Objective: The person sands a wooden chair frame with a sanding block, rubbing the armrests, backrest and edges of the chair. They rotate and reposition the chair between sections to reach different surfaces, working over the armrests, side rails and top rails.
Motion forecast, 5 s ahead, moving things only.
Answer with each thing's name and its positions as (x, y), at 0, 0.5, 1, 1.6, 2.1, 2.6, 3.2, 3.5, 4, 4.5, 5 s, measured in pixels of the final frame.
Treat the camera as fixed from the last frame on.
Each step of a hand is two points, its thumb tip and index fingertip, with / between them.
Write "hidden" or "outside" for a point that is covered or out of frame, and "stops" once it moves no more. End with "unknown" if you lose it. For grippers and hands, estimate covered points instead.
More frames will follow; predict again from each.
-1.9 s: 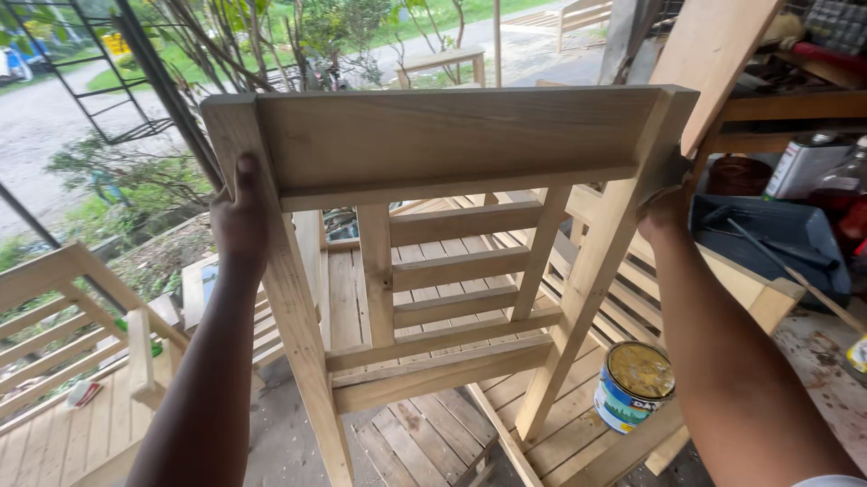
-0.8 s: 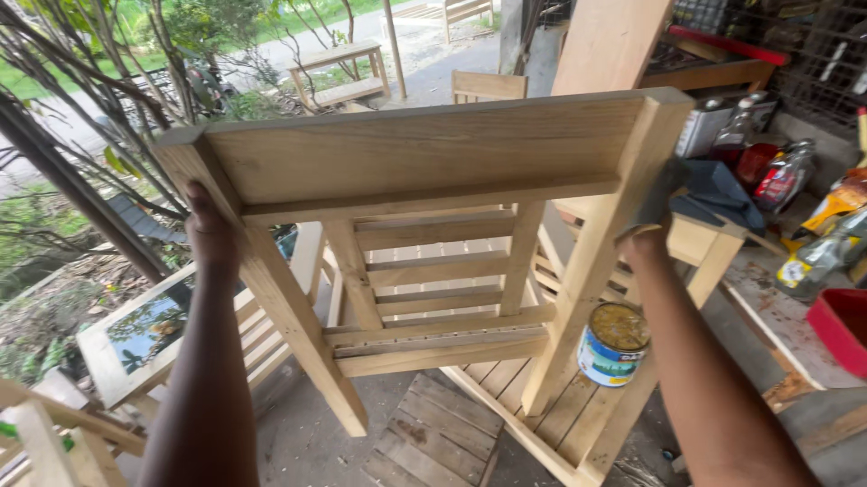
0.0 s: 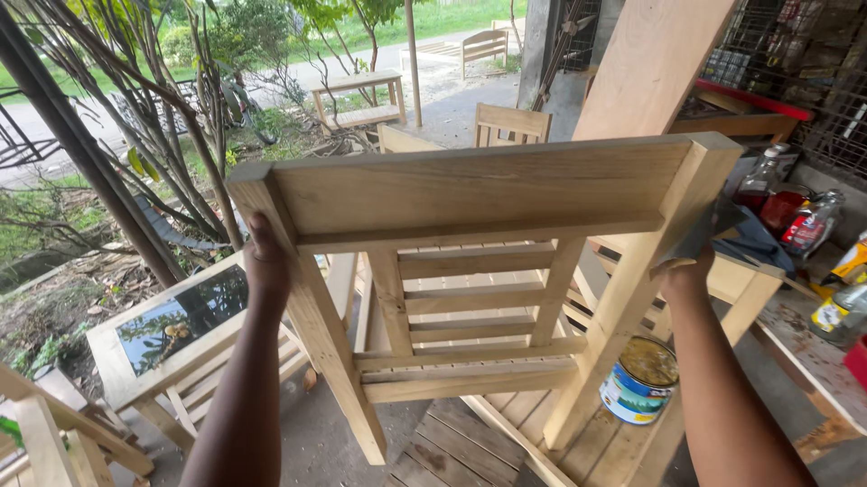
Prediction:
wooden slatted chair: (474, 295) (462, 298) (472, 286) (454, 264) (428, 281) (446, 290) (470, 285) (468, 282) (472, 281) (477, 278) (484, 278)
dark sandpaper sheet: (691, 238) (705, 262) (726, 243) (700, 228) (689, 295) (735, 285) (751, 254) (745, 245) (749, 236) (744, 229) (742, 236)
left hand: (254, 218)/(275, 220) (288, 217)/(314, 238) (302, 200)/(330, 220) (287, 150)/(316, 170) (279, 157)/(311, 171) (290, 166)/(326, 183) (306, 168)/(339, 198) (301, 167)/(334, 187) (295, 170)/(332, 180) (304, 163)/(345, 182) (310, 161)/(348, 182)
right hand: (710, 213)/(689, 192) (748, 228)/(726, 218) (760, 218)/(746, 206) (736, 204)/(709, 195) (732, 273)/(727, 252) (765, 253)/(755, 234) (792, 221)/(775, 205) (788, 207)/(770, 185) (797, 201)/(771, 176) (803, 204)/(794, 167) (784, 200)/(761, 167)

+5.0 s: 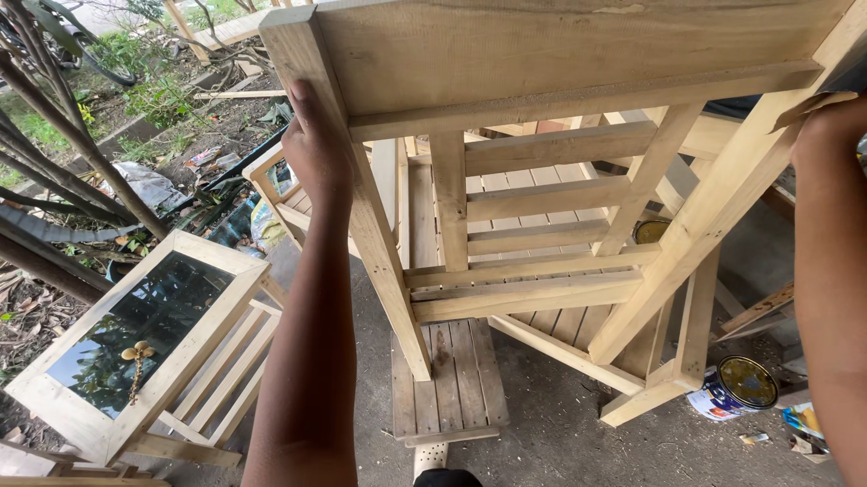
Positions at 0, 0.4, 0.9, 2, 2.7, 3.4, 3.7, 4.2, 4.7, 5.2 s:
wooden slatted chair: (542, 198) (548, 200) (565, 200) (539, 193) (529, 197) (546, 194) (546, 194) (546, 194) (530, 192) (526, 195)
dark sandpaper sheet: (833, 88) (833, 102) (544, 188) (404, 21) (461, 36) (531, 52) (562, 59) (518, 40) (455, 26) (508, 12)
left hand: (291, 86)/(339, 109) (312, 103)/(347, 144) (488, 192)/(453, 161) (423, 60)/outside (466, 34)/(454, 26) outside (540, 65)/outside (493, 37)/(514, 16) (466, 58)/outside (490, 27)/outside
right hand: outside outside (550, 162)/(553, 173) (580, 57)/outside (557, 83)/outside (574, 42)/(567, 33) (548, 36)/(566, 30) (567, 11)/outside (602, 43)/outside (600, 42)/outside

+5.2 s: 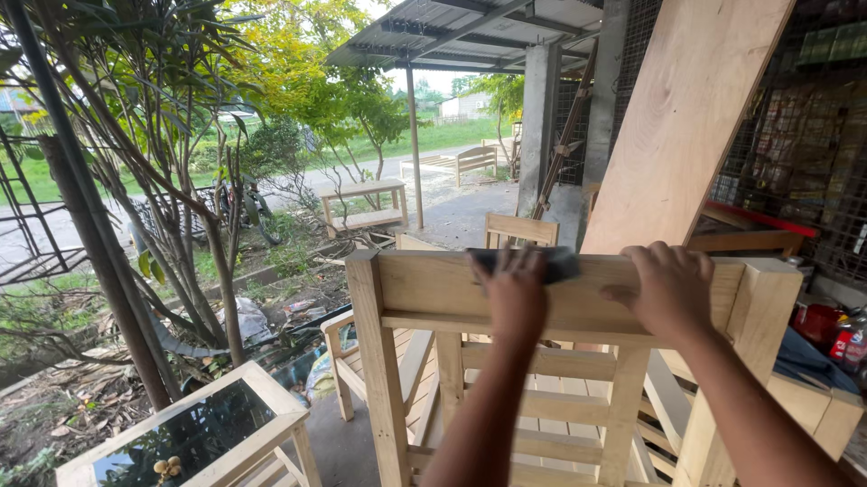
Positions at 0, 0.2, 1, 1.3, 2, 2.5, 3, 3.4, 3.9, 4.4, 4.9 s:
dark sandpaper sheet: (526, 265) (442, 260) (440, 277) (530, 301) (476, 283) (510, 298) (460, 291) (470, 294) (423, 283) (451, 273) (450, 286)
left hand: (513, 272)/(522, 248) (463, 263)/(470, 235) (456, 281)/(453, 251) (517, 302)/(535, 274) (475, 295)/(468, 259) (488, 304)/(499, 268) (468, 304)/(470, 265) (465, 306)/(480, 266) (460, 290)/(449, 258) (446, 279)/(432, 249) (446, 287)/(439, 260)
right hand: (600, 294)/(627, 253) (599, 295)/(627, 253) (594, 308)/(623, 255) (602, 308)/(621, 253) stops

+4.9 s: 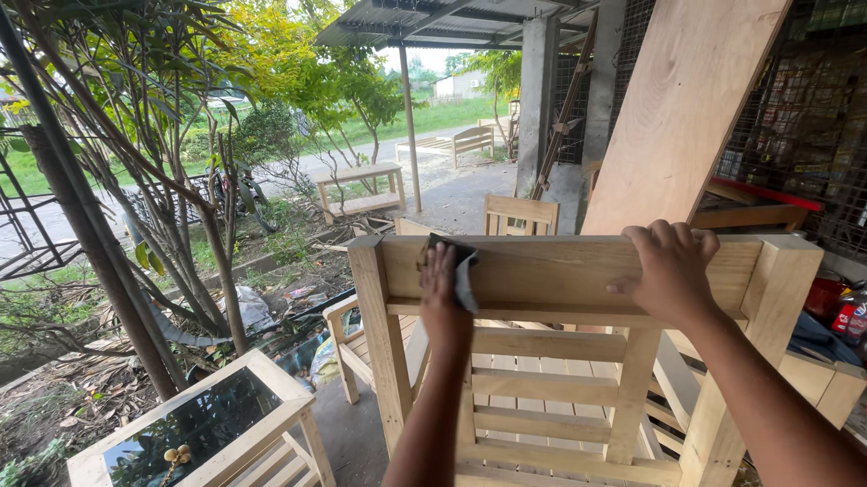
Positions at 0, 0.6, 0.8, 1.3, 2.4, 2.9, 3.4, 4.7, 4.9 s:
wooden slatted chair: (542, 387) (545, 385) (542, 386) (542, 386) (538, 384) (534, 386) (527, 385) stops
dark sandpaper sheet: (451, 272) (429, 257) (527, 277) (556, 282) (509, 273) (499, 270) (463, 273) (649, 283) (569, 297)
left hand: (446, 273)/(439, 245) (444, 264)/(432, 233) (524, 283)/(543, 254) (547, 295)/(569, 264) (512, 285)/(514, 252) (507, 282)/(503, 247) (476, 279)/(472, 248) (629, 286)/(652, 252) (562, 307)/(590, 276)
right hand: (608, 290)/(627, 235) (607, 291)/(626, 236) (607, 291)/(624, 236) (731, 270)/(800, 246) (720, 275)/(777, 241) (707, 287)/(767, 249) (693, 285)/(760, 249) (687, 296)/(759, 252) (686, 304)/(758, 255)

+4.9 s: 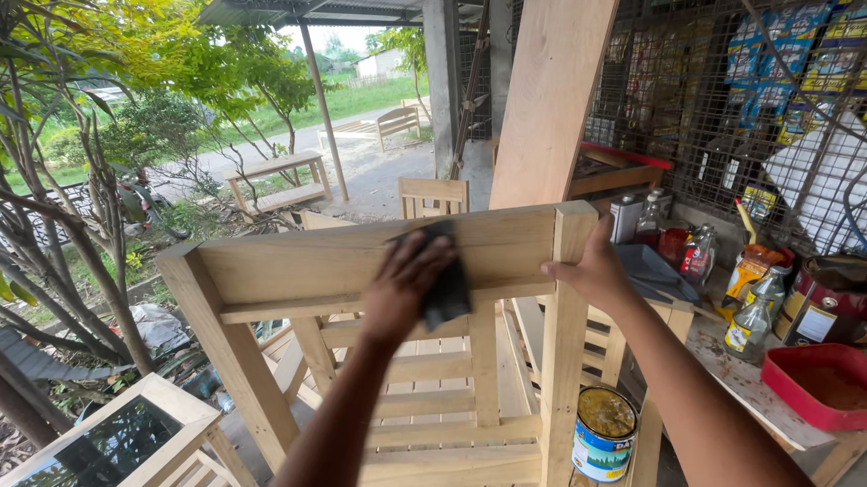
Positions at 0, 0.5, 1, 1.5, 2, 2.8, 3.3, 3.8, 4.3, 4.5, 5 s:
dark sandpaper sheet: (436, 275) (465, 252) (488, 250) (526, 243) (519, 240) (482, 276) (477, 291) (372, 311) (547, 297) (401, 308) (549, 290)
left hand: (432, 285)/(452, 252) (466, 260)/(493, 233) (485, 257)/(510, 225) (516, 248)/(543, 217) (510, 245)/(535, 219) (485, 280)/(509, 260) (473, 312)/(493, 278) (380, 326)/(396, 294) (536, 300)/(551, 278) (395, 312)/(408, 285) (535, 302)/(551, 280)
right hand: (545, 267)/(599, 214) (547, 276)/(601, 217) (550, 272)/(601, 210) (554, 266)/(596, 213) (553, 268)/(605, 210) (552, 266)/(610, 221) (575, 241)/(587, 224) (579, 242)/(599, 214) (583, 239)/(600, 215) (584, 244)/(604, 218) (581, 237)/(596, 213)

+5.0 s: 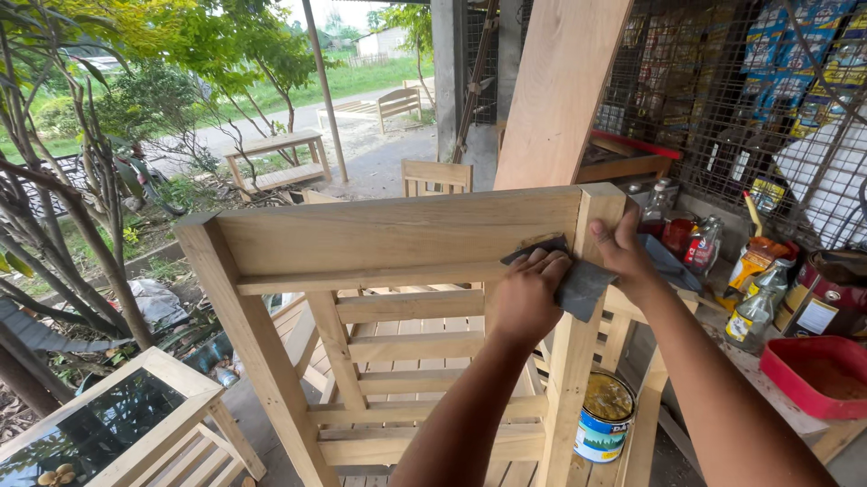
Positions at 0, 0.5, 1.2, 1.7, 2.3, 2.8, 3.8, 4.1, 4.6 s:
dark sandpaper sheet: (562, 275) (550, 277) (516, 296) (489, 298) (531, 286) (327, 286) (359, 284) (436, 285) (456, 284)
left hand: (547, 286)/(565, 264) (535, 286)/(553, 265) (515, 302)/(535, 271) (480, 296)/(498, 270) (524, 290)/(536, 259) (331, 300)/(330, 271) (353, 289)/(361, 269) (405, 294)/(411, 269) (435, 288)/(441, 268)
right hand: (597, 222)/(612, 199) (590, 224)/(608, 199) (597, 227)/(622, 200) (604, 230)/(623, 199) (597, 220)/(613, 199) (596, 220)/(611, 197) (456, 299)/(456, 260) (472, 299)/(464, 264) (481, 298)/(471, 263)

